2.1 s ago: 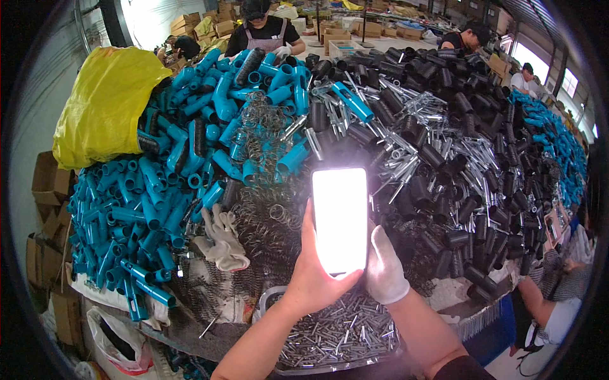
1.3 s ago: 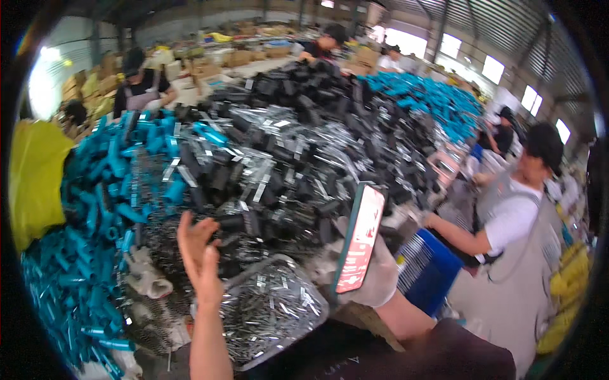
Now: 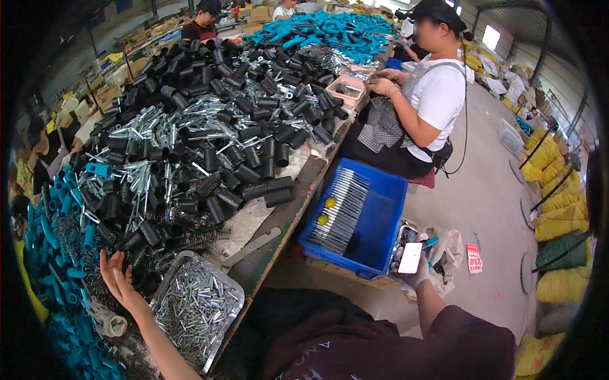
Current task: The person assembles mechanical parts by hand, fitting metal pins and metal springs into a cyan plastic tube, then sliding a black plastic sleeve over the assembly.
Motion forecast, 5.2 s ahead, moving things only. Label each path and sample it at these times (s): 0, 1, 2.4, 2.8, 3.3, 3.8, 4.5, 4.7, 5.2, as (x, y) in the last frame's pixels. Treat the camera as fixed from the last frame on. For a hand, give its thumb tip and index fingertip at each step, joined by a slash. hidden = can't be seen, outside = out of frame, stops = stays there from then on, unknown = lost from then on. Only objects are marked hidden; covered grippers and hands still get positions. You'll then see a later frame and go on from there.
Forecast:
small yellow fruit: (323, 219) (323, 219) (155, 282) (198, 297) (228, 260) (231, 306) (195, 326) (199, 324) (252, 324)
left hand: (113, 269)/(102, 253) (118, 269)/(106, 253) (128, 274)/(130, 273) (117, 283)/(139, 290) (151, 269)/(143, 276) (163, 286)/(158, 292) (126, 294)/(144, 291) (123, 290)/(142, 285) (140, 307)/(154, 286)
right hand: (420, 249)/(408, 248) (334, 228)/(338, 217) (136, 257)/(150, 269) (141, 240)/(149, 260) (145, 234)/(162, 250) (142, 246)/(150, 261) (142, 254)/(144, 269) (140, 256)/(142, 270) (148, 260)/(146, 271)

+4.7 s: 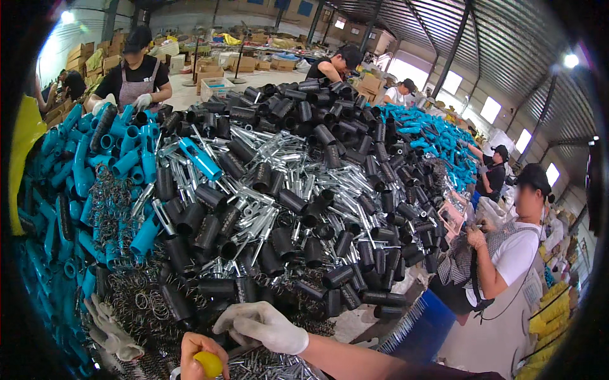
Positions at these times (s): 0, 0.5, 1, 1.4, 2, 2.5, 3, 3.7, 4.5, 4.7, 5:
small yellow fruit: (207, 365) outside hidden hidden hidden hidden hidden (266, 335) (252, 310) (261, 312) (265, 312)
left hand: (194, 357)/(217, 351) outside/(246, 367) outside outside outside outside outside (219, 360)/(206, 327) (194, 325)/(210, 308) (200, 329)/(215, 311) (218, 338)/(218, 310)
right hand: (231, 321)/(217, 328) (238, 326)/(222, 331) (263, 324)/(237, 331) (255, 313)/(244, 332) (260, 313)/(248, 333) (259, 312)/(248, 333) (255, 310)/(243, 331) (254, 319)/(234, 325) (237, 340)/(230, 324) stops

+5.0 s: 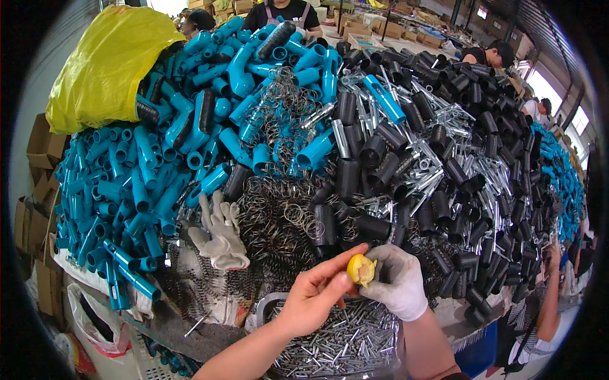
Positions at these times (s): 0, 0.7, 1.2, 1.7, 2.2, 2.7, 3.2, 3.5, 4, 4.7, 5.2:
small yellow fruit: (361, 270) (349, 263) (350, 272) (354, 295) (358, 359) hidden hidden hidden hidden (392, 321) (274, 379)
left hand: (351, 276)/(360, 248) (344, 276)/(348, 242) (342, 285)/(347, 255) (342, 307)/(355, 278) (321, 373)/(368, 344) outside/(364, 369) outside/(367, 369) outside/(366, 372) outside (362, 333)/(400, 326) (251, 379)/(283, 379)
right hand: (359, 287)/(363, 263) (367, 280)/(366, 253) (366, 280)/(364, 254) (369, 281)/(364, 257) (370, 287)/(366, 261) (374, 291)/(372, 264) (372, 293)/(372, 263) (373, 293)/(372, 264) (379, 296)/(375, 268) (375, 285)/(368, 263) (392, 241)/(386, 225)

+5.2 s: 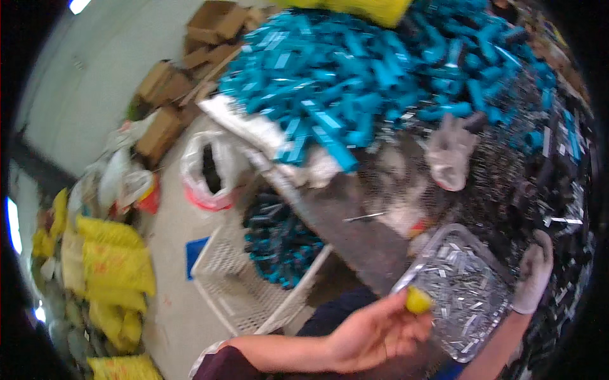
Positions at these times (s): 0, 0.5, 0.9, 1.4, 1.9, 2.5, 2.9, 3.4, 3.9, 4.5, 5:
small yellow fruit: (417, 300) (121, 205) (345, 359) hidden hidden hidden hidden hidden hidden hidden hidden
left hand: (395, 290)/(424, 304) (116, 208)/(122, 202) (298, 365)/(344, 330) unknown
right hand: (535, 245)/(535, 232) (531, 232)/(529, 218) (536, 237)/(535, 224) (522, 251)/(523, 235) (519, 253)/(521, 238) (488, 250)/(502, 235) stops

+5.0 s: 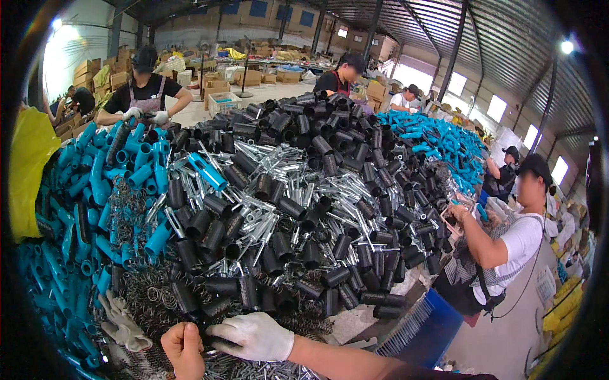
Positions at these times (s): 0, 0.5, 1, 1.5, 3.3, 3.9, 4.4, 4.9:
small yellow fruit: hidden hidden hidden hidden (217, 334) (191, 339) (208, 329) (217, 339)
left hand: (186, 322)/(191, 343) (185, 322)/(191, 345) (190, 333)/(191, 327) (176, 311)/(184, 333) (226, 336)/(214, 302) (173, 313)/(201, 341) (208, 340)/(211, 310) (209, 346)/(222, 327)
right hand: (217, 344)/(212, 330) (218, 344)/(212, 330) (215, 343)/(212, 330) (292, 313)/(293, 308) (225, 348)/(212, 319) (246, 325)/(238, 306) (245, 331)/(235, 313) (248, 324)/(238, 309)

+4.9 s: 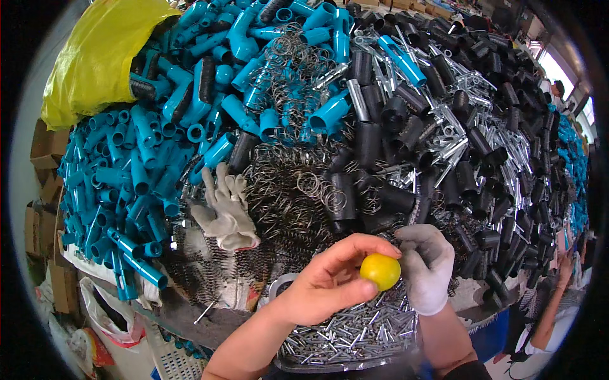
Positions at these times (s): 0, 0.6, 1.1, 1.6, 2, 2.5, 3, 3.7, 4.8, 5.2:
small yellow fruit: (381, 272) (388, 291) hidden hidden hidden hidden (372, 247) (396, 275) (383, 261) (387, 257)
left hand: (370, 282)/(388, 255) (373, 321)/(392, 270) outside outside outside outside/(394, 352) (381, 269)/(367, 230) (393, 301)/(390, 258) (388, 279)/(380, 245) (389, 276)/(386, 239)
right hand: (400, 256)/(399, 234) (403, 252)/(400, 232) (409, 258)/(406, 241) (414, 257)/(411, 236) (412, 256)/(409, 237) (406, 261)/(402, 240) (401, 255)/(397, 232) (398, 281)/(380, 262) (459, 220)/(409, 223) (463, 218)/(413, 220)

